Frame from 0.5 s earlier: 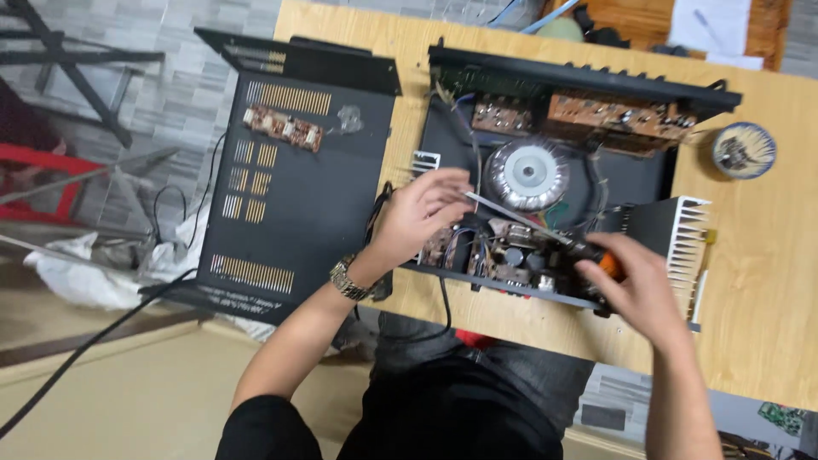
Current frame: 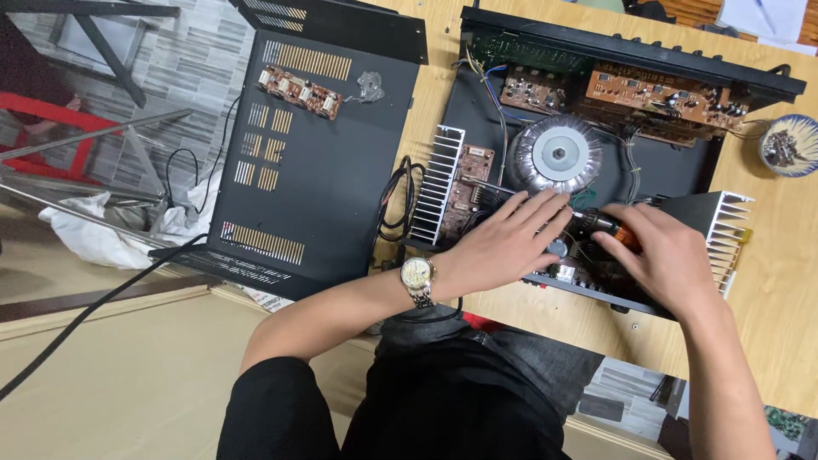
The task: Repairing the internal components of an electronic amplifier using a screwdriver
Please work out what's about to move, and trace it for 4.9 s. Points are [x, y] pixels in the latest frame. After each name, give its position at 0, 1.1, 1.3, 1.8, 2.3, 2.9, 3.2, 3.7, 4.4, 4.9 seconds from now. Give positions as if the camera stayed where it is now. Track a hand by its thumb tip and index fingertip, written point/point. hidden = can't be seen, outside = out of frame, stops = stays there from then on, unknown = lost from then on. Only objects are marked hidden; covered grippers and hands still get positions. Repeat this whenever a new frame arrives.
screwdriver with orange and black handle: [589, 224] [585, 213] [583, 212] [588, 214] [589, 214] [616, 217] [628, 216] stops
left hand: [557, 258]/[570, 209] [512, 222]/[547, 199] [509, 205]/[536, 199] [523, 197]/[535, 199] [525, 194]/[534, 200] [616, 209]/[627, 212] [621, 215]/[622, 209] [631, 206]/[633, 199] [614, 210]/[638, 202] [600, 231]/[638, 205]
right hand: [599, 236]/[604, 213] [596, 227]/[599, 203] [595, 228]/[597, 205] [601, 238]/[617, 202] [600, 236]/[617, 197] [615, 230]/[641, 190] [615, 231]/[634, 204] [618, 240]/[652, 204] [619, 234]/[641, 207] [622, 235]/[645, 206]

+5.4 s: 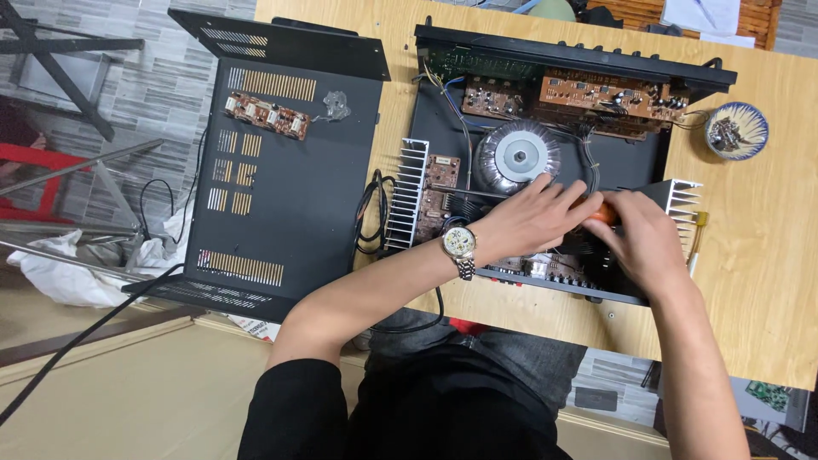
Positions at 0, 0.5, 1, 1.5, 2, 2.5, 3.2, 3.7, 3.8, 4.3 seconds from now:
left hand: [558, 218]/[597, 194] [557, 192]/[581, 193] [558, 188]/[584, 185] [582, 189]/[597, 189] [588, 195]/[602, 191] [562, 188]/[596, 185] [554, 201]/[608, 187] [575, 189]/[596, 184] stops
right hand: [586, 222]/[602, 208] [578, 230]/[601, 197] [578, 226]/[605, 188] [581, 228]/[610, 192] [584, 220]/[605, 192] [585, 224]/[608, 188] [593, 208]/[601, 194] [594, 216]/[619, 189] stops

